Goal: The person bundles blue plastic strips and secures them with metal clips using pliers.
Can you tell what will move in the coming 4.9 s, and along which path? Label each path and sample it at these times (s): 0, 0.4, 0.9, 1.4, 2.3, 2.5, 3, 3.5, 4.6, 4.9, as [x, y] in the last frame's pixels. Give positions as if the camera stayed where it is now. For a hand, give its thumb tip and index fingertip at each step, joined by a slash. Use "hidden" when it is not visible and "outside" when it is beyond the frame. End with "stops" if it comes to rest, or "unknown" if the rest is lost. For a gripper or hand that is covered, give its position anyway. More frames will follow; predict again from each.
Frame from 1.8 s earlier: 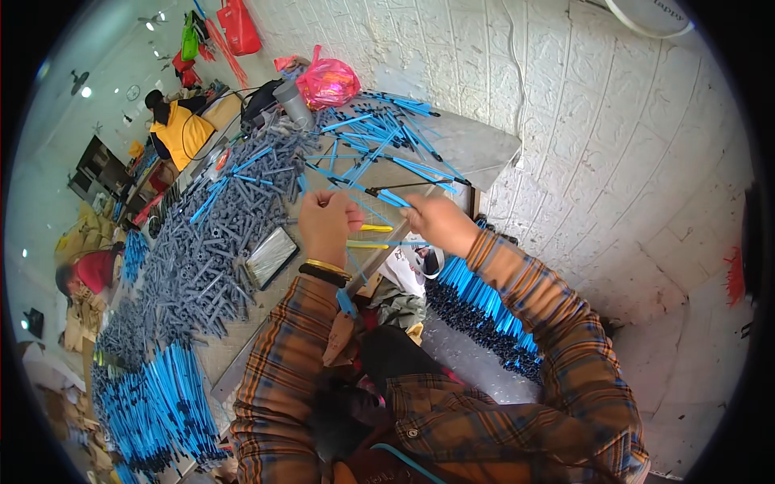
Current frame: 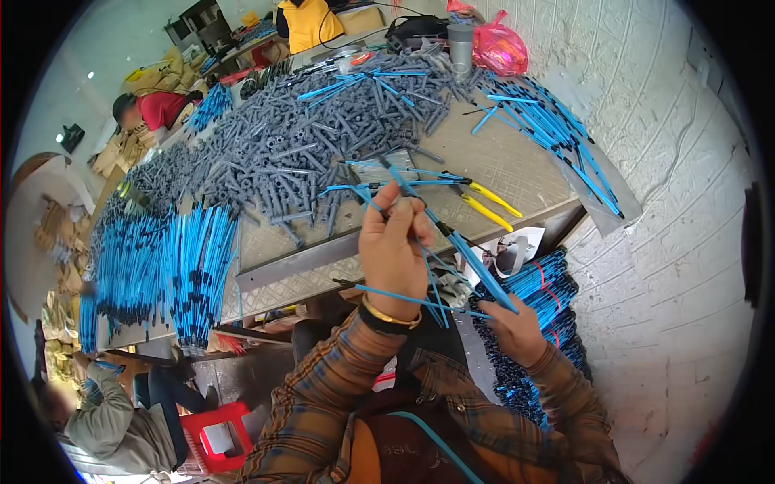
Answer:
bundle of blue umbrella ribs: [409, 252] [320, 280] [269, 314] [269, 280] [371, 286] [391, 307] [387, 267] [370, 261] [381, 267] [395, 236]
blue hinged umbrella rib: [451, 235] [373, 259] hidden hidden hidden hidden hidden hidden hidden hidden
blue hinged umbrella rib: hidden hidden hidden hidden [581, 169] [567, 164] [551, 177] [422, 258] hidden hidden
blue hinged umbrella rib: hidden hidden hidden hidden hidden hidden hidden hidden [537, 130] [580, 131]
left hand: [404, 204]/[398, 189] [309, 247]/[310, 230] [283, 347]/[296, 341] [254, 262]/[261, 237] [333, 267]/[338, 255] [359, 304]/[367, 290] [375, 248]/[383, 230] [363, 239]/[362, 223] [377, 251]/[387, 232] [391, 212]/[398, 195]
right hand: [492, 324]/[486, 303] [462, 324]/[449, 310] [450, 182]/[447, 174] [462, 258]/[464, 273] [580, 205]/[580, 188] [603, 201]/[603, 188] [573, 272]/[562, 269] [476, 318]/[456, 306] [541, 191]/[545, 196] [570, 178]/[572, 185]

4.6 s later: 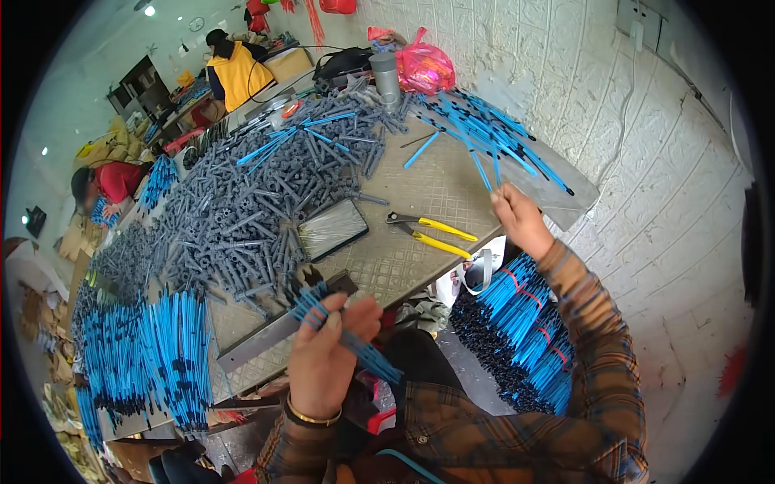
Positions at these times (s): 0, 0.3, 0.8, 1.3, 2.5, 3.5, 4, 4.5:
bundle of blue umbrella ribs: [345, 333] [352, 298] [335, 293] [366, 298] [369, 307] [359, 324] [343, 316] [327, 359]
blue hinged umbrella rib: [475, 148] [519, 136] [376, 276] [413, 296] hidden hidden hidden hidden
blue hinged umbrella rib: [535, 157] [535, 157] [535, 157] [535, 157] [447, 322] [420, 322] hidden hidden
left hand: [338, 319]/[344, 298] [343, 277]/[347, 257] [318, 263]/[320, 250] [325, 275]/[326, 271] [369, 299]/[359, 272] [325, 300]/[322, 291] [316, 312]/[318, 300] [315, 367]/[326, 354]
right hand: [491, 209]/[497, 211] [518, 186]/[522, 193] [456, 361]/[460, 353] [472, 321]/[462, 303] [503, 309]/[495, 315] [441, 346]/[432, 318] [457, 230]/[453, 216] [481, 180]/[484, 182]

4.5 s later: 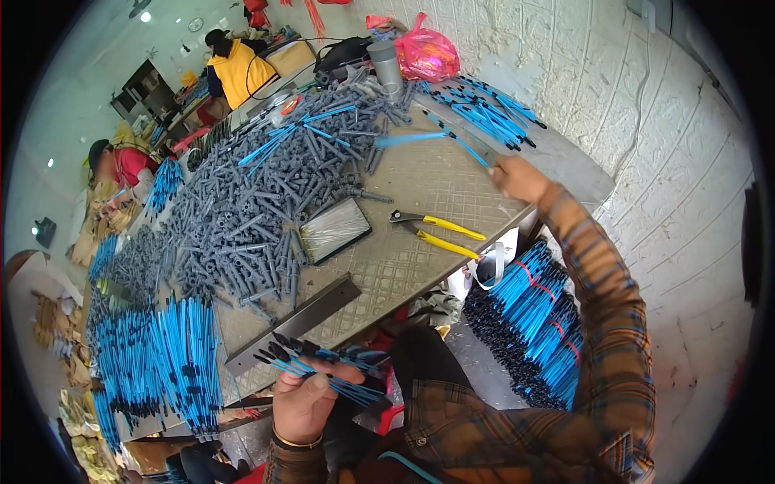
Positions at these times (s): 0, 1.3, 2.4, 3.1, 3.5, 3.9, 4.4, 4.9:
bundle of blue umbrella ribs: [325, 369] [238, 393] [264, 375] [252, 449] [253, 475] [254, 473] [255, 440] [277, 390]
blue hinged umbrella rib: [458, 139] [276, 381] [301, 385] hidden hidden hidden hidden hidden
left hand: [313, 377]/[324, 364] [253, 392]/[237, 378] [248, 377]/[238, 363] [210, 463]/[204, 466] outside outside/[227, 479] [251, 444]/[252, 428] [295, 400]/[297, 388]
right hand: [489, 172]/[493, 173] [368, 406]/[381, 421] [373, 391]/[366, 403] [346, 444]/[312, 403] [324, 480]/[257, 428] [339, 455]/[300, 420] [283, 402]/[269, 408] [332, 220]/[332, 212]

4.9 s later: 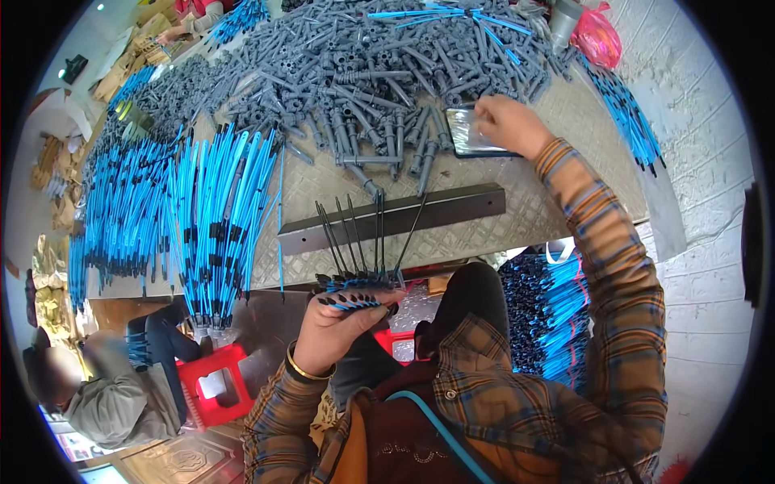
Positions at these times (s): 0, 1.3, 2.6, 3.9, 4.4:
bundle of blue umbrella ribs: [358, 293] [353, 268] [360, 277] [365, 284] [363, 289]
thin metal wire: hidden [385, 245] [377, 262] hidden hidden
left hand: [379, 313]/[391, 298] [369, 277]/[375, 257] [380, 288]/[386, 272] [382, 292]/[392, 277] [381, 295]/[390, 280]
right hand: [477, 121]/[477, 114] [405, 241]/[396, 229] [395, 270]/[377, 257] [386, 283]/[375, 271] [381, 290]/[362, 276]

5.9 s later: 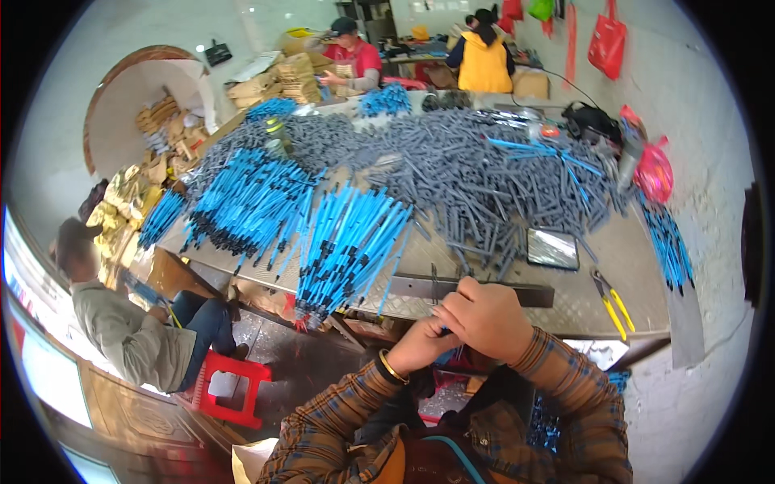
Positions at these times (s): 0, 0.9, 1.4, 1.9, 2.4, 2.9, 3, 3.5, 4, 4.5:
bundle of blue umbrella ribs: [446, 329] [483, 297] [470, 311] [469, 316] [448, 314] [449, 316] [448, 323] [446, 313] stops
left hand: [462, 339]/[469, 331] [481, 328]/[487, 321] [477, 332]/[486, 325] [476, 338]/[486, 331] [454, 326]/[464, 322] [457, 330]/[465, 326] [455, 331]/[465, 328] [454, 326]/[463, 323] [457, 333]/[466, 329] [457, 335]/[467, 332]
right hand: [447, 314]/[459, 313] [517, 254]/[518, 249] [563, 242]/[565, 240] [565, 241]/[567, 239] [519, 276]/[517, 268] [499, 310]/[488, 298] [496, 312]/[484, 301] [494, 305]/[481, 292] [494, 310]/[482, 299] [481, 315]/[467, 296]

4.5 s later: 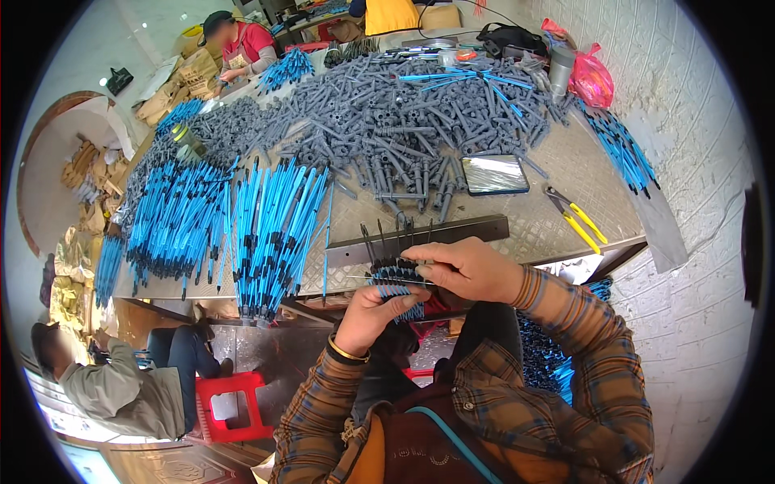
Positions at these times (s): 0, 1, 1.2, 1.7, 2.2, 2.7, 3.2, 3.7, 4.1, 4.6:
thin metal wire: [400, 263] [400, 289] [401, 291] [403, 294] [403, 296] stops
left hand: [412, 299]/[422, 291] [411, 306]/[421, 295] [412, 307]/[422, 295] [415, 311]/[427, 300] [414, 311]/[426, 300] [413, 310]/[424, 299] [416, 314]/[426, 304] [413, 309]/[420, 294] [413, 311]/[420, 302] [417, 316]/[424, 306]
right hand: [430, 272]/[409, 255] [420, 278]/[404, 259] [417, 280]/[404, 263] [420, 279]/[401, 263] [424, 283]/[398, 270] [417, 281]/[399, 267] [415, 279]/[402, 265] [418, 266]/[399, 259] [421, 277]/[398, 271] [409, 282]/[396, 270]

